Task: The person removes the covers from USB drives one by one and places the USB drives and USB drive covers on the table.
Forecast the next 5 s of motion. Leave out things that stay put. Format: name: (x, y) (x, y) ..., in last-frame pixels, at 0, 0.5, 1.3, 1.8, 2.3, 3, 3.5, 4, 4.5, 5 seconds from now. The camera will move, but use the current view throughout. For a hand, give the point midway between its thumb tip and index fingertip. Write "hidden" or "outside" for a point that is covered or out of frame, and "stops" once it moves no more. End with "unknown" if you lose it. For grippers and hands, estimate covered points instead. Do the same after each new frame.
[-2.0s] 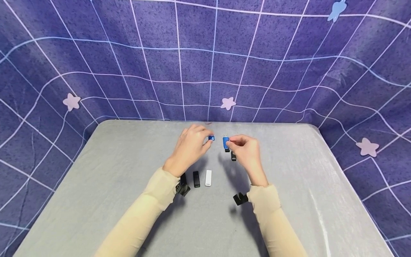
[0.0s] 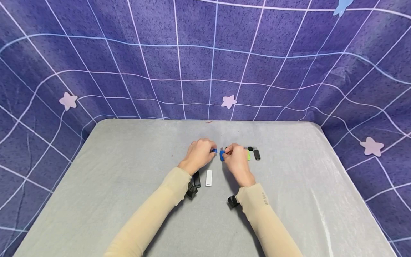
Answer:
white USB drive: (209, 180) (209, 180) (209, 180) (209, 180) (209, 180) hidden hidden (209, 184) (213, 187) (219, 188)
white USB cap: (209, 172) (209, 172) (209, 172) (209, 172) (209, 172) hidden hidden (208, 179) (209, 186) (213, 189)
left hand: (212, 151) (211, 152) (211, 149) (200, 158) (190, 184) (170, 194) unknown
right hand: (221, 154) (222, 154) (220, 148) (222, 162) (213, 183) (199, 186) (201, 189) (206, 192) (210, 190) (214, 190)

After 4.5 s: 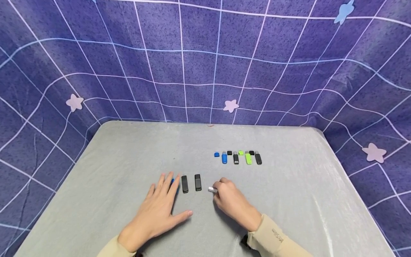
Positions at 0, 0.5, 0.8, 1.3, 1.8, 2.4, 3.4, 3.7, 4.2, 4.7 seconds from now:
white USB drive: (215, 190) (220, 191) (220, 190) (218, 197) (219, 199) (218, 193) (242, 172) (238, 167) (230, 153) (220, 149)
white USB cap: (210, 188) (215, 191) (215, 190) (211, 198) (212, 199) (214, 193) (198, 177) (194, 173) (201, 158) (203, 147)
left hand: (181, 193) (190, 184) (203, 190) (213, 202) (211, 204) (207, 200) (189, 174) (195, 174) (199, 157) (200, 147)
right hand: (211, 193) (216, 193) (217, 191) (214, 198) (208, 203) (208, 199) (237, 175) (234, 169) (227, 155) (217, 150)

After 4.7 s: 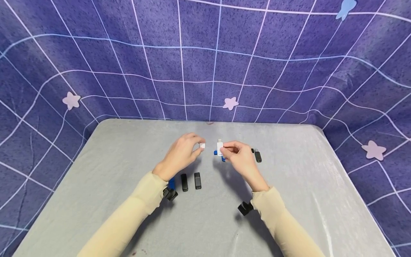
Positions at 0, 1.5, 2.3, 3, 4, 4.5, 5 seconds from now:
white USB drive: (220, 148) (211, 151) (211, 154) stops
left hand: (200, 146) (198, 147) (200, 152) (200, 151) (199, 152) (194, 164) (192, 179)
right hand: (217, 148) (208, 152) (207, 155) (207, 156) (214, 152) (234, 159) (233, 173)

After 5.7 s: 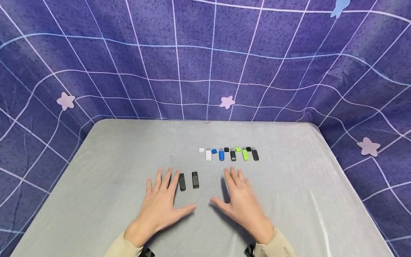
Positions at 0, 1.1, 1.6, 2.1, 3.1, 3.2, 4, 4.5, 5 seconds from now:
black USB drive: (195, 181) (195, 181) (193, 180) (191, 180) (197, 176) (199, 177) (219, 175) stops
black USB cap: (195, 173) (195, 173) (193, 175) (191, 174) (194, 173) (195, 172) (212, 175) stops
left hand: (183, 188) (162, 185) (163, 185) (165, 185) (174, 180) (176, 180) (206, 172) (211, 174) (207, 179)
right hand: (215, 184) (189, 182) (187, 182) (189, 182) (196, 180) (197, 180) (215, 176) (214, 175) (212, 175)

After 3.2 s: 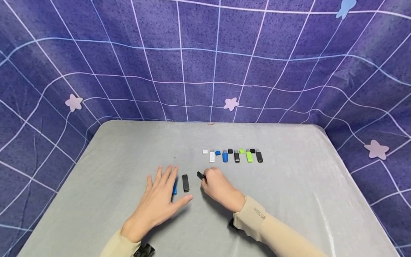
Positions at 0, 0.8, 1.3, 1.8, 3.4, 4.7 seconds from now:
black USB drive: (203, 178) (223, 177) (222, 175) (223, 176) (252, 163) (227, 152)
black USB cap: (199, 173) (216, 177) (214, 175) (213, 175) hidden (192, 155)
left hand: (180, 181) (210, 174) (215, 175) (211, 180) (182, 171) (190, 155)
right hand: (201, 181) (218, 178) (218, 176) (215, 176) (244, 168) (223, 154)

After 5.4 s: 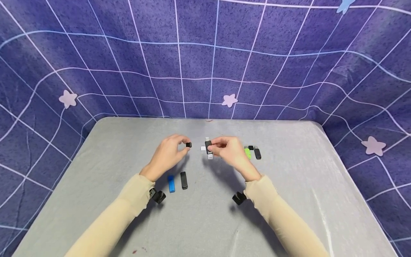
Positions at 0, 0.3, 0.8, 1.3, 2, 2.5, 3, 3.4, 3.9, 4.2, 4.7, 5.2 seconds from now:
black USB drive: (209, 146) (204, 144) (199, 145) (197, 150) (195, 153) stops
left hand: (185, 145) (184, 142) (183, 142) (185, 145) (186, 148) (186, 148) (186, 149) (186, 158) (188, 176) (191, 183) (183, 185) (168, 179)
right hand: (204, 147) (200, 144) (196, 144) (194, 150) (191, 154) (192, 154) (192, 155) (197, 164) (208, 175) (212, 182) (203, 181) (183, 182)

